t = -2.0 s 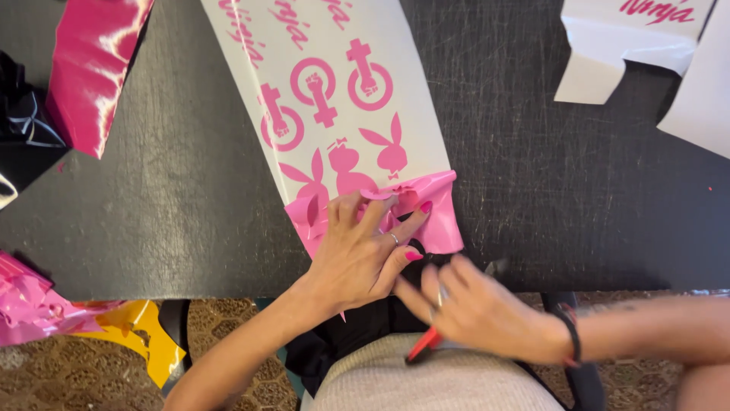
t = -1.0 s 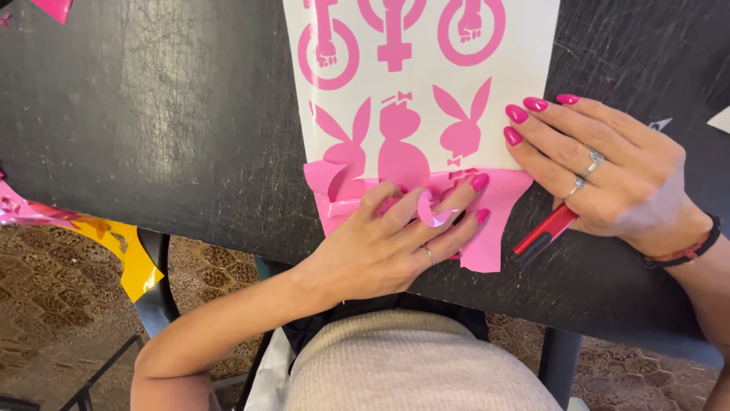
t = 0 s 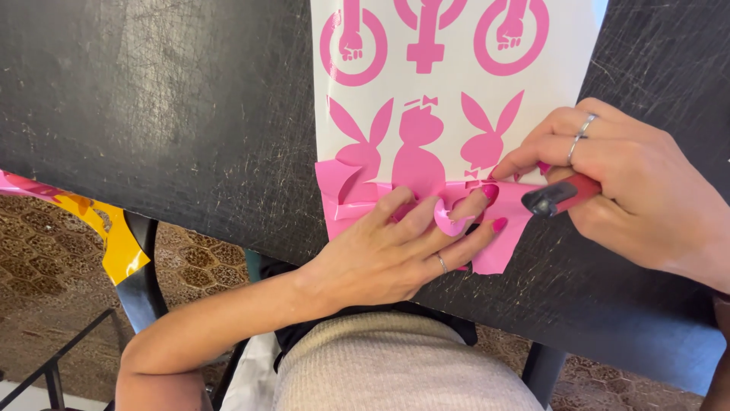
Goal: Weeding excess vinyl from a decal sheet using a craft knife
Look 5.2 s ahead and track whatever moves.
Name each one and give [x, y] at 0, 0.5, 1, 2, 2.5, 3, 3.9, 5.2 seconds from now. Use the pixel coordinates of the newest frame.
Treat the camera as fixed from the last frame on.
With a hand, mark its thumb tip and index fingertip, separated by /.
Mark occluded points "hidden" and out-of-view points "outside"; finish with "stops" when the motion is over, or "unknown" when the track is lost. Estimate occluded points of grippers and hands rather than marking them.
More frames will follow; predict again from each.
red and black craft knife: [563, 194] [556, 204] [611, 102] [601, 125] [602, 129] [604, 122] [606, 119] [613, 123]
left hand: [442, 247]/[497, 224] [438, 247]/[492, 223] [439, 240]/[493, 220] [453, 248]/[498, 217] [462, 253]/[502, 223] [462, 247]/[501, 216] [458, 248]/[503, 220] [441, 255]/[489, 234]
right hand: [581, 185]/[500, 174] [584, 205]/[481, 163] [618, 109]/[588, 89] [563, 131]/[582, 121] [555, 141]/[565, 135] [564, 129]/[572, 123] [559, 130]/[556, 130] [573, 124]/[579, 119]

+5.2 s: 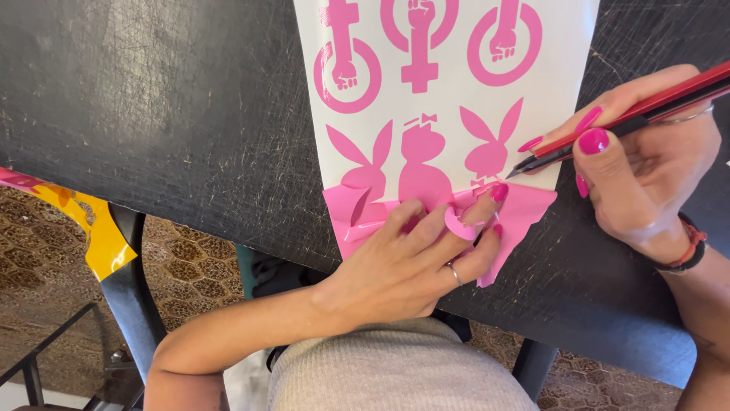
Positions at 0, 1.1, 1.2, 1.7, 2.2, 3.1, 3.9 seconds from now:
red and black craft knife: [625, 123] [539, 160] [539, 164] [621, 113] [561, 149] [532, 141] [530, 139]
white sheet with pink decals: [436, 100] [436, 100] [436, 100] [436, 100] [431, 103] [434, 117] [436, 104]
peeled pink excess vinyl piece: [436, 221] [428, 223] [428, 223] [429, 222] [423, 228] [406, 252] [360, 248]
left hand: [441, 254]/[491, 233] [449, 264]/[474, 241] [446, 262]/[476, 242] [448, 258]/[482, 239] [459, 276]/[483, 246] [395, 302]/[424, 292] [355, 297]/[350, 306]
right hand: [585, 123]/[588, 118] [482, 183]/[490, 175] [494, 178]/[499, 174] [536, 115]/[587, 106] [581, 105]/[558, 54] [552, 125]/[534, 58] [546, 115]/[542, 59]

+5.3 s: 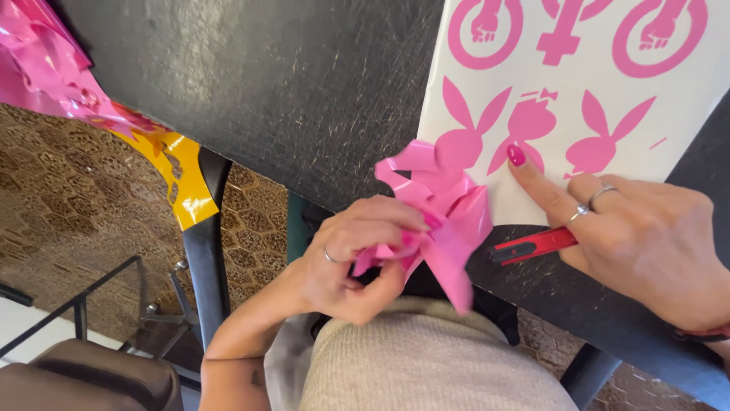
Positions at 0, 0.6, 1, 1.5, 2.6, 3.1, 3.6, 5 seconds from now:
red and black craft knife: [545, 243] [656, 241] [610, 205] [608, 215] [602, 215] [605, 216] [600, 235] [602, 230]
peeled pink excess vinyl piece: [436, 217] [445, 187] [439, 183] [442, 179] [439, 177] [440, 179] [437, 181] [435, 186]
left hand: [400, 255]/[396, 242] [431, 244]/[433, 233] [445, 233]/[445, 241] [464, 239]/[461, 236] [458, 235]/[456, 236] [458, 237]/[456, 235] [455, 243]/[455, 244] [444, 242]/[447, 245]
right hand: [564, 224]/[521, 162] [687, 228]/[640, 145] [538, 173]/[560, 163] [528, 181]/[539, 184] [523, 185]/[542, 188] [524, 183]/[539, 187] [520, 188]/[530, 205] [516, 188]/[538, 193]

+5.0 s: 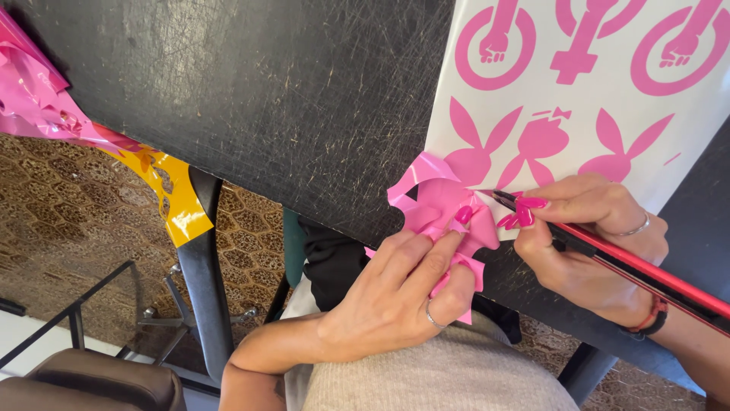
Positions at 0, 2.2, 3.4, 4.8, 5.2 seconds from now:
red and black craft knife: [614, 256] [621, 259] [601, 257] [478, 285] [474, 299]
white sheet with pink decals: [571, 99] [571, 99] [571, 99] [572, 98] [564, 130]
peeled pink excess vinyl piece: [440, 212] [435, 217] [420, 213] [391, 242] [311, 340]
left hand: [452, 271]/[455, 275] [544, 311]/[496, 246] [422, 241]/[418, 207] [382, 282]/[378, 235] [281, 402]/outside
right hand: [523, 209]/[546, 215] [537, 207]/[528, 194] [504, 208]/[510, 202] [428, 287]/[459, 256] [426, 279]/[450, 278]

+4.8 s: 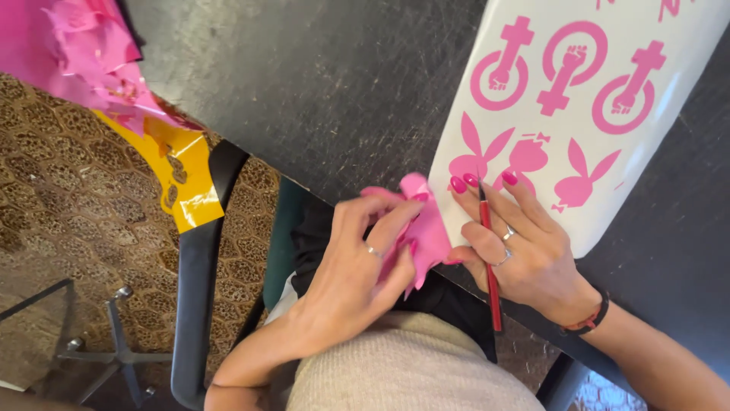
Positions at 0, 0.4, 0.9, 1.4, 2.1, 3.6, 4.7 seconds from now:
red and black craft knife: [489, 257] [483, 273] [530, 321] [689, 234] [579, 184] [590, 189] [674, 152]
white sheet with pink decals: [559, 120] [554, 141] [497, 182] [544, 159] [542, 139] [546, 141] [570, 145]
peeled pink excess vinyl piece: [413, 226] [348, 293] [224, 206] [118, 132] stops
left hand: [411, 250]/[417, 204] [327, 336]/[316, 338] unknown
right hand: [448, 258]/[473, 235] [442, 258]/[464, 255] [476, 335]/[517, 301] outside/[683, 226] [528, 162]/[540, 167] [526, 159]/[545, 173] [639, 146]/[661, 129]

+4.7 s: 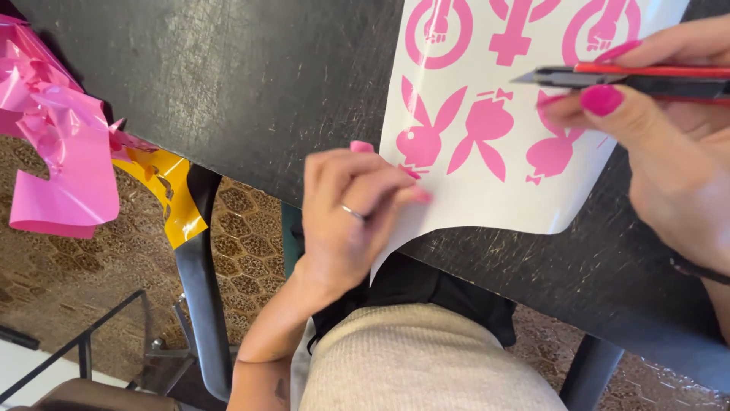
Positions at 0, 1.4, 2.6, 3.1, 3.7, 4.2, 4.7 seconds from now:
red and black craft knife: [639, 81] [625, 133] [684, 81] [693, 162] [670, 154] [679, 158] [692, 159]
white sheet with pink decals: [508, 97] [510, 89] [519, 82] stops
left hand: [417, 187]/[413, 173] [486, 194]/[476, 138] [469, 183]/[487, 168] [492, 182]/[524, 153] [517, 191]/[522, 147] [516, 192]/[521, 148] [495, 178]/[526, 129]
right hand: [591, 82]/[619, 54] [542, 117]/[566, 121] [699, 91]/[656, 108] [599, 137]/[613, 142] [588, 131]/[599, 139] [590, 129]/[589, 146] [594, 131]/[596, 143]

